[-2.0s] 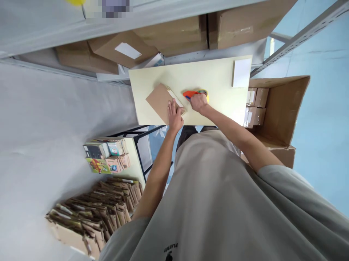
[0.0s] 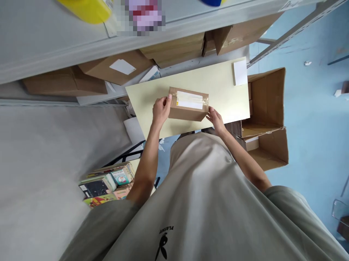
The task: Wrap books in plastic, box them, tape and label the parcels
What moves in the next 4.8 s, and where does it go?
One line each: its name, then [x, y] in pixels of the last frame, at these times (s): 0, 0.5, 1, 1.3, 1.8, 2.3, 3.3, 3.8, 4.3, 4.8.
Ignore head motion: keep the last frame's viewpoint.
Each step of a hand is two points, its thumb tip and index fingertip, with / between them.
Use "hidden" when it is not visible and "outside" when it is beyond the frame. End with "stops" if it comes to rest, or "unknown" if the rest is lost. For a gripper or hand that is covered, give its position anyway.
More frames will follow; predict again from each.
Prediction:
small brown cardboard parcel: [189, 105] [191, 107] [191, 106] [191, 109] [195, 97] stops
white adhesive label with yellow corner: [240, 73] [240, 73] [240, 73] [240, 73] [240, 73] [240, 73] [240, 73] [240, 73] [240, 73] [246, 59]
left hand: [170, 94]/[170, 105] [176, 105]/[176, 114] [183, 107]/[178, 110] [179, 109]/[176, 115] [182, 115]/[183, 105] [179, 108]/[178, 103] [199, 103]/[192, 100] [211, 95]/[203, 92] [215, 97]/[210, 91] [239, 83]/[234, 74]
right hand: [210, 105]/[204, 105] [211, 97]/[204, 104] [203, 101]/[202, 101] [202, 103]/[206, 112] [209, 109]/[211, 100] [235, 93]/[235, 85] [226, 79]/[226, 61] [233, 72]/[231, 58] [232, 87]/[229, 78] [246, 42]/[240, 48]

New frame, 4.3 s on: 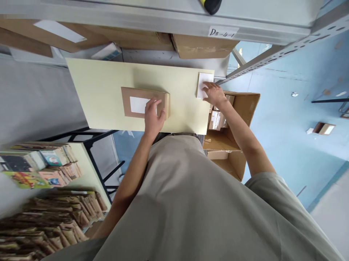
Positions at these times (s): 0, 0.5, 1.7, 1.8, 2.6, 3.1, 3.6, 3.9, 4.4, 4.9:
white adhesive label with yellow corner: [205, 85] [206, 79] [208, 71] [208, 72] [207, 74] [207, 72] [207, 69] [209, 69] [221, 61] [215, 87]
left hand: [165, 108]/[161, 101] [202, 100]/[202, 88] [210, 94]/[206, 77] [209, 96]/[205, 78] [216, 98]/[206, 78] [215, 97]/[205, 79] [213, 96]/[207, 77] [212, 96]/[206, 77] [214, 97]/[206, 79] [203, 107]/[202, 100]
right hand: [197, 101]/[197, 90] [210, 60]/[209, 62] [206, 51]/[207, 59] [214, 56]/[209, 61] [208, 56]/[205, 64] [196, 55]/[204, 60] [203, 49]/[205, 56] [217, 55]/[214, 61] [237, 49]/[230, 56] [228, 81]/[226, 89]

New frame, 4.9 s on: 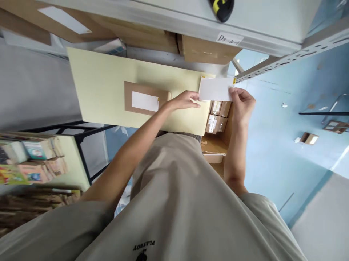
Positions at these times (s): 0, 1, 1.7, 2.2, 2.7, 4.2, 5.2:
white adhesive label with yellow corner: [216, 89] [100, 113] [80, 118] [50, 105] [70, 105] [135, 112] [150, 103]
left hand: [203, 108]/[203, 101] [108, 123]/[105, 125] [84, 119]/[80, 120] unknown
right hand: [230, 84]/[226, 92] [104, 117]/[108, 119] [77, 122]/[76, 124] [48, 107]/[61, 113] [72, 109]/[82, 115] [144, 113]/[153, 118] [162, 105]/[162, 110]

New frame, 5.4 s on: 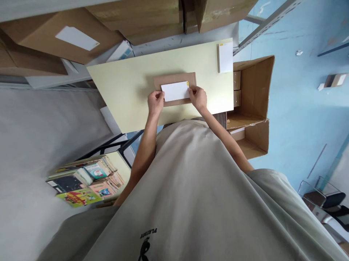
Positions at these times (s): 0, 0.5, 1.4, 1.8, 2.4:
left hand: [164, 92]/[163, 94] [168, 88]/[164, 93] [165, 88]/[163, 93] [166, 87]/[164, 93] [168, 86]/[165, 93]

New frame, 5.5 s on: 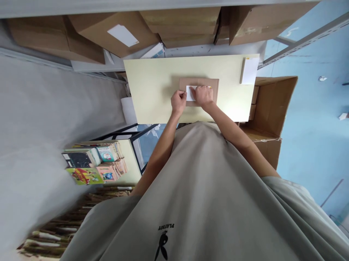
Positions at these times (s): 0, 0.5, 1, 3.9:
left hand: [185, 93]/[185, 94] [187, 100]/[184, 94] [184, 99]/[180, 96] [252, 115]/[252, 107]
right hand: [183, 92]/[192, 92] [186, 85]/[196, 96] unknown

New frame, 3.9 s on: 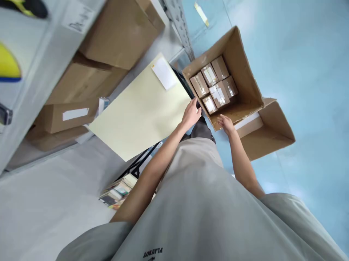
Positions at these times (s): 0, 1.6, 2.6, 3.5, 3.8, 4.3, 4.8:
black book with barcode: [108, 201] [108, 201] [108, 201] [96, 233] outside outside outside
left hand: [201, 108]/[198, 98] [127, 210]/[127, 208] unknown
right hand: [217, 112]/[218, 115] [111, 220]/[118, 207] [113, 198]/[114, 192] [98, 233]/[101, 222] outside/[88, 255] outside outside/[122, 260]

